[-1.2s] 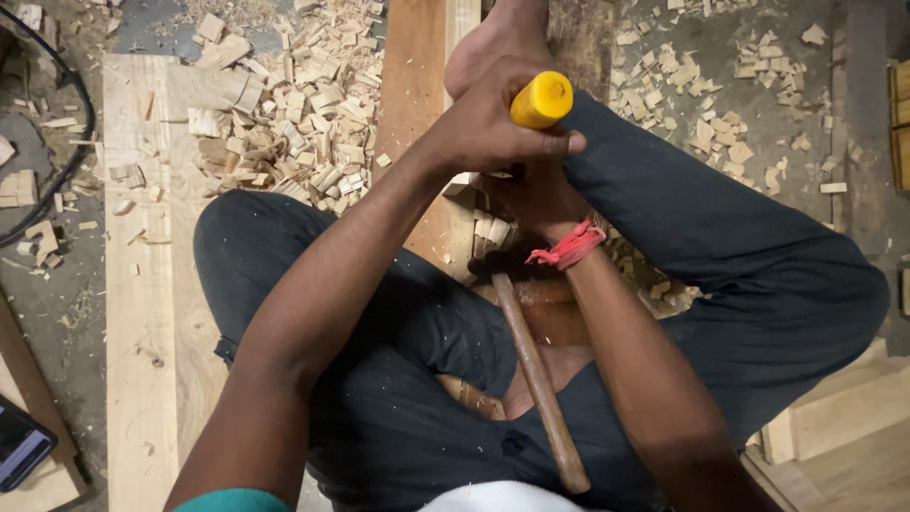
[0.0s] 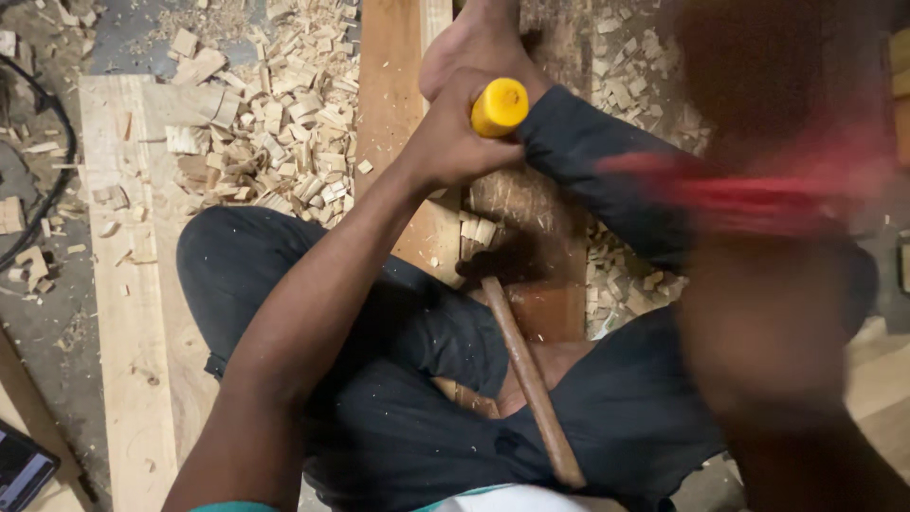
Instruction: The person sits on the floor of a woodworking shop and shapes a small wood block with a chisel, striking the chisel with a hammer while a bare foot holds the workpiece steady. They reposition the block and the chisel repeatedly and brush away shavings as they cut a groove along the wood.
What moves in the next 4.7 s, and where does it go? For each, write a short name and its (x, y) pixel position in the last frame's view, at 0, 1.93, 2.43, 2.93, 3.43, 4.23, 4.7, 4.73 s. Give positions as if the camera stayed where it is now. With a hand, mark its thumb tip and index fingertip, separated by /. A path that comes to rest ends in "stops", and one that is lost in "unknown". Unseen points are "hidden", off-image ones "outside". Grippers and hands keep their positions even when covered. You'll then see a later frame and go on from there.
yellow-handled chisel: (496, 112) hidden hidden (446, 135) (408, 106) (436, 104) (451, 108) (453, 108)
wooden-handled hammer: (525, 364) (525, 364) (525, 364) (525, 364) (530, 370) (579, 306) (667, 122) (663, 123)
left hand: (514, 157)/(513, 106) (496, 155)/(507, 112) (481, 155)/(491, 119) (471, 152)/(479, 115) (468, 122)/(443, 100) (474, 133)/(470, 125) (487, 131)/(478, 128) (486, 131)/(478, 128)

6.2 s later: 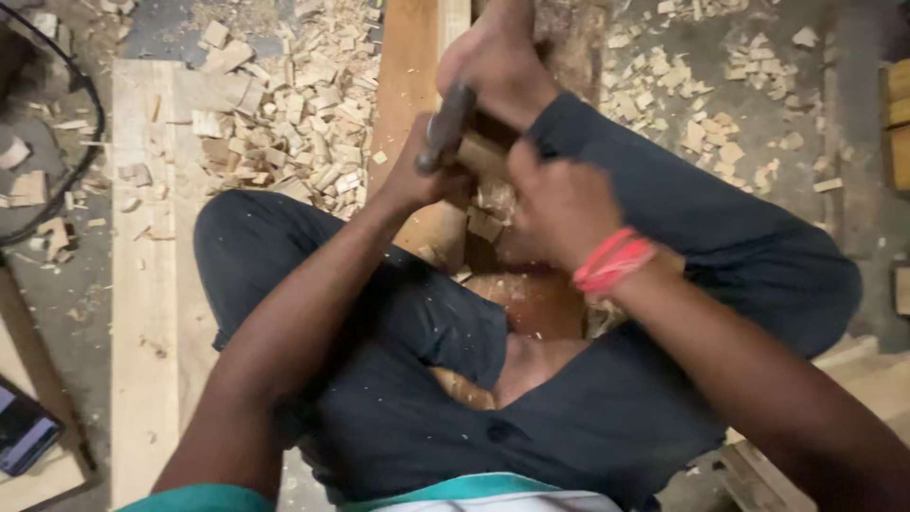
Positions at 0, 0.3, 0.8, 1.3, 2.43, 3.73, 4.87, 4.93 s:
yellow-handled chisel: hidden (411, 115) (426, 121) (426, 112) (465, 117) (464, 157) (410, 98) (424, 96)
wooden-handled hammer: (515, 171) (578, 232) (634, 256) (623, 257) (710, 136) (528, 182) (551, 356) (538, 355)
left hand: (474, 171)/(470, 156) (447, 140)/(437, 136) (465, 142)/(449, 137) (468, 133)/(454, 132) (494, 148)/(480, 132) (487, 173)/(480, 156) (453, 112)/(439, 90) (464, 118)/(456, 77)
right hand: (519, 180)/(528, 150) (549, 232)/(561, 218) (594, 258)/(598, 251) (589, 263)/(590, 254) (416, 72)/(402, 1) (532, 197)/(540, 166) (525, 315)/(530, 284) (522, 287)/(524, 241)

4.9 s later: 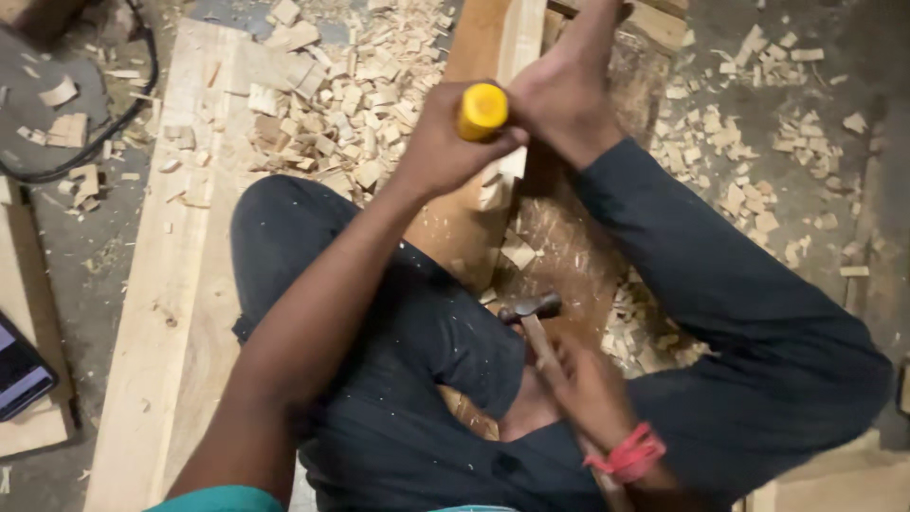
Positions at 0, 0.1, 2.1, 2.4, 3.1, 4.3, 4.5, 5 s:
left hand: (521, 140)/(511, 115) (533, 148)/(532, 106) unknown
right hand: (544, 349)/(553, 318) (550, 323)/(560, 277) unknown

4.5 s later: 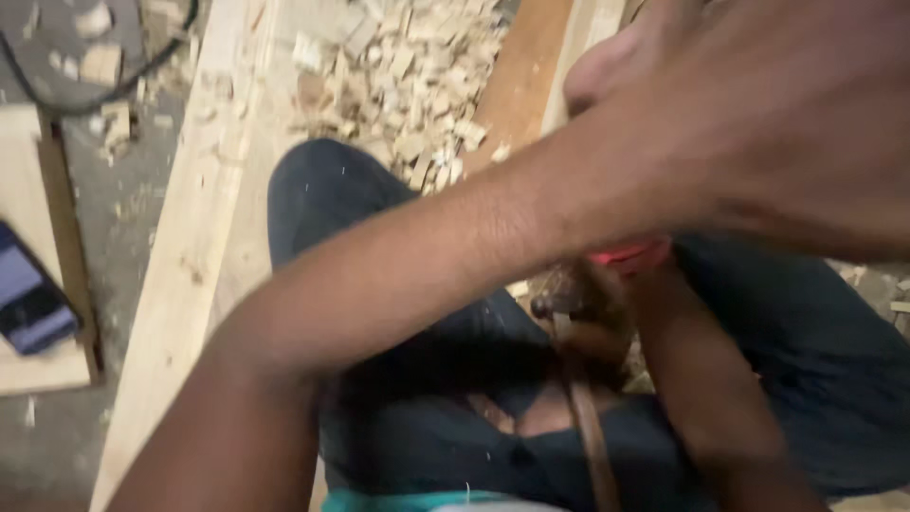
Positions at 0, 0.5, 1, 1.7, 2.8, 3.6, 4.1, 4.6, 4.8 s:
yellow-handled chisel: hidden hidden hidden hidden (759, 422) (712, 402) (708, 378) (739, 329) (733, 270)
small pale wood block: (577, 50) (577, 50) (577, 50) (577, 50) (590, 42) (601, 28) (578, 81) (646, 72) (646, 72)
left hand: (836, 224)/(887, 50) (863, 237)/outside (886, 231)/outside (767, 203)/(828, 69) (568, 145)/(558, 139) (549, 160)/(549, 128) (535, 205)/(525, 189) (591, 268)/(614, 212) (674, 290)/(736, 228)
right hand: (569, 173)/(575, 147) (563, 174)/(568, 151) (558, 169)/(562, 149) (554, 157)/(557, 138) (735, 400)/(754, 401) (706, 427)/(725, 362) (699, 398)/(710, 344) (711, 308)/(750, 300) (699, 276)/(755, 240)

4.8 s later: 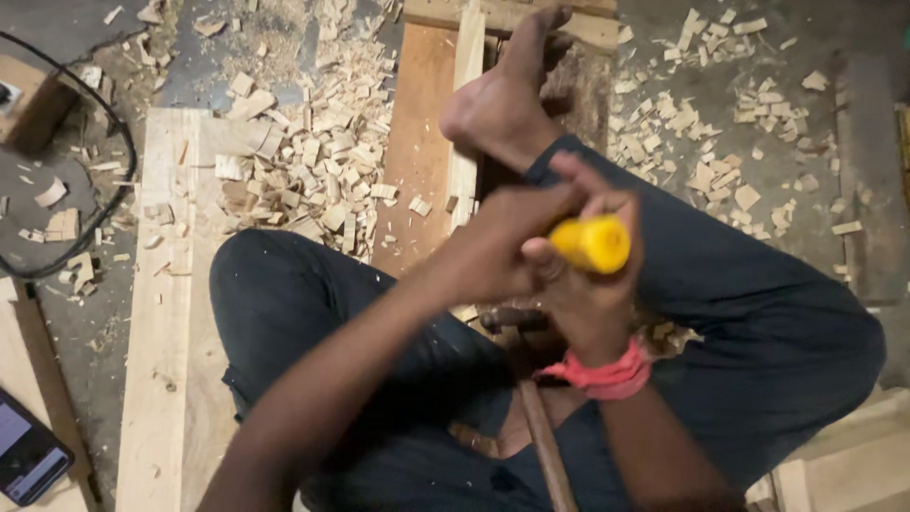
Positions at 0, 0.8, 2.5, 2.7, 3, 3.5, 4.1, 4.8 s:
yellow-handled chisel: (583, 243) (540, 167) (502, 173) (495, 149) (470, 161) hidden hidden (399, 167)
left hand: (557, 275)/(581, 208) (559, 208)/(563, 167) (539, 201)/(539, 145) (514, 185)/(510, 153) (507, 197)/(498, 181) (499, 218)/(503, 182) (488, 208)/(488, 160) (446, 196)/(440, 188)
right hand: (536, 256)/(587, 214) (495, 222)/(504, 202) (460, 125)/(449, 106) unknown

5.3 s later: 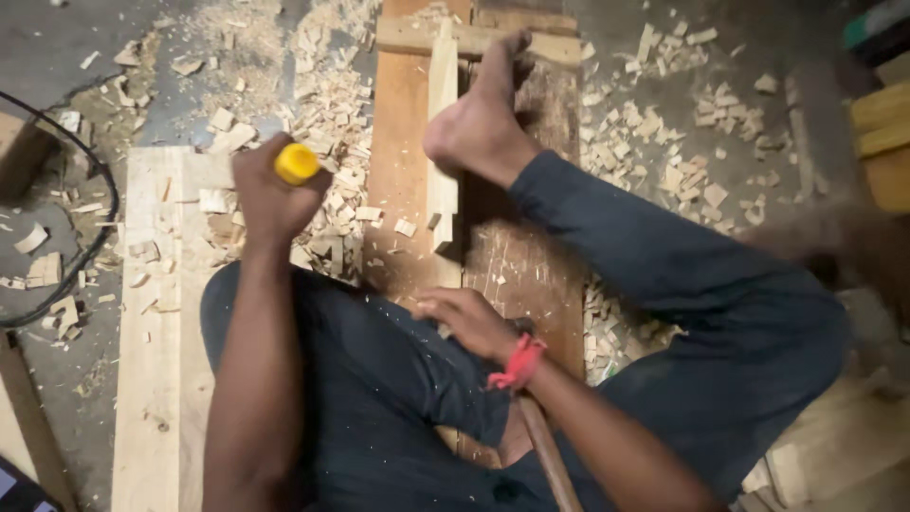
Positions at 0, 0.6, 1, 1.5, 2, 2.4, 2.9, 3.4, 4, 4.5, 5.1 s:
yellow-handled chisel: (296, 166) (306, 158) (321, 159) (323, 151) (342, 150) (316, 148) (380, 157) (375, 139) (384, 146) (379, 150) (352, 151)
wooden-handled hammer: (540, 434) (540, 434) (540, 434) (540, 434) (540, 434) (540, 434) (528, 406) (522, 393) stops
small pale wood block: (444, 135) (457, 155) (456, 153) (439, 180) (485, 215) (485, 206) stops
left hand: (320, 169)/(299, 164) (330, 161)/(308, 154) (345, 164)/(320, 157) (343, 155)/(322, 142) (359, 156)/(336, 147) (346, 137)/(329, 131) (409, 162)/(402, 158) (384, 138)/(375, 124) (414, 151)/(404, 153) (407, 163)/(399, 162) (377, 156)/(378, 159)
right hand: (432, 307)/(426, 292) (437, 270)/(454, 244) (444, 254)/(490, 212) (498, 258)/(516, 209) (480, 252)/(498, 204) (464, 268)/(480, 236) (487, 341)/(497, 309) (482, 332)/(489, 308) stops

